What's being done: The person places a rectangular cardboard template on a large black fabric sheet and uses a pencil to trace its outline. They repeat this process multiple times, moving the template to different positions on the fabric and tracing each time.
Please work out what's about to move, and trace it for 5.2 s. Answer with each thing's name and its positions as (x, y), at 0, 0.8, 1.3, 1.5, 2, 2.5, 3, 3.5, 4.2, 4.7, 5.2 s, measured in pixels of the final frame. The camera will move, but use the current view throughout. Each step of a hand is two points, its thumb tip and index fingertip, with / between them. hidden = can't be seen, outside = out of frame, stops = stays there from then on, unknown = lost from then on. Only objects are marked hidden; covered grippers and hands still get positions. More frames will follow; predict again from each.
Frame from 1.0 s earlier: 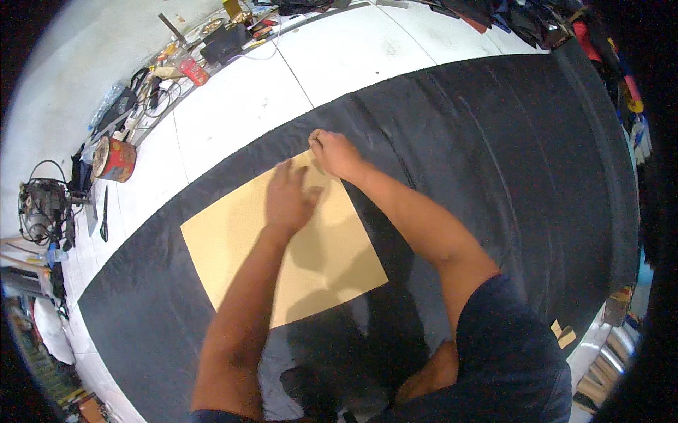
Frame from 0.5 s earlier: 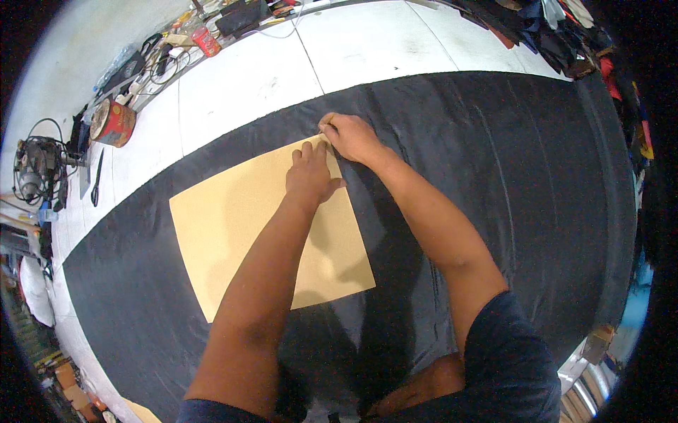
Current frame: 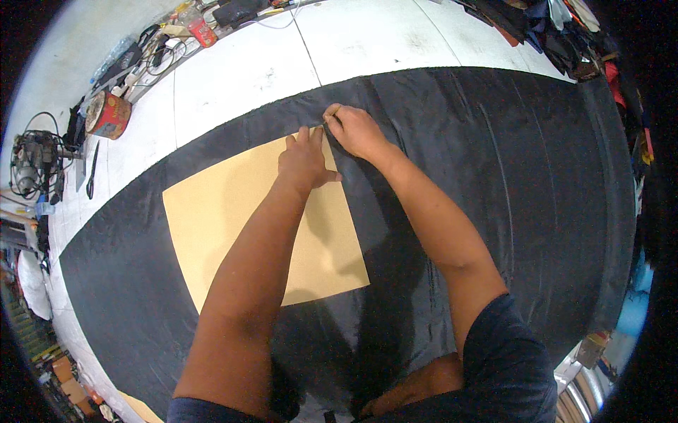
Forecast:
small pencil: (325, 121) (333, 153) (332, 161) (334, 174) (332, 163) (328, 158) (351, 183) (343, 184) (358, 253) (363, 270) (365, 274)
left hand: (336, 180)/(316, 128) (334, 189)/(317, 128) (334, 188)/(317, 126) (336, 190)/(316, 126) (331, 188)/(315, 126) (330, 189)/(314, 126) (331, 187)/(320, 147) (336, 217)/(321, 149) (336, 215)/(321, 144) stops
right hand: (327, 117)/(329, 115) (336, 156)/(336, 150) (342, 167)/(338, 160) (343, 177)/(341, 172) (342, 170)/(337, 163) (342, 169)/(339, 163) (355, 188)/(354, 183) (350, 193)/(347, 186) (366, 262)/(362, 254) (368, 275)/(368, 270) (372, 278)/(369, 272)

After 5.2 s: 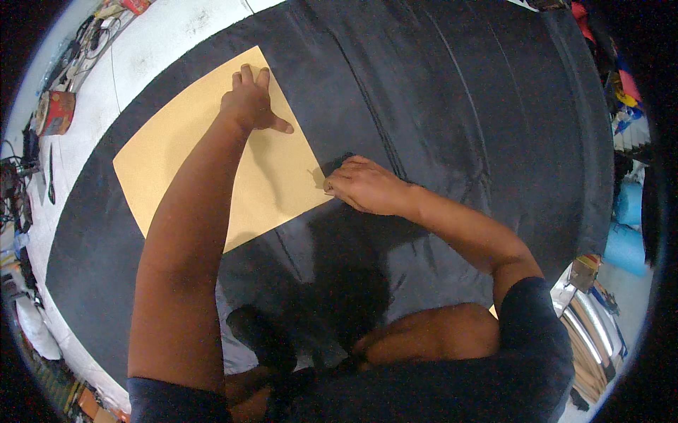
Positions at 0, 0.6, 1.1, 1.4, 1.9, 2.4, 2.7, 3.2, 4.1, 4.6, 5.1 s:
large rectangular tan cardboard template: (218, 154) (218, 154) (218, 154) (218, 154) (218, 154) (218, 154) (218, 154) (218, 154) (211, 180) (217, 191) (146, 412)
small pencil: (327, 188) (275, 80) (262, 65) (296, 135) (312, 168) (329, 210) (341, 191) (358, 166) (324, 188) (356, 189) (503, 260)
left hand: (283, 132)/(263, 69) (285, 135)/(263, 69) (286, 137)/(260, 71) (285, 136)/(260, 69) (284, 136)/(260, 69) (282, 134)/(261, 68) (283, 132)/(260, 69) (220, 196)/(212, 159) (172, 254)/(160, 251) (165, 279)/(162, 263) outside
right hand: (336, 192)/(331, 186) (276, 84)/(280, 81) (273, 71)/(266, 64) (308, 138)/(298, 132) (322, 170)/(312, 163) (339, 207)/(326, 198) (349, 192)/(344, 184) (361, 173)/(354, 164) (304, 206)/(310, 198) (336, 204)/(342, 193) (478, 289)/(480, 250)

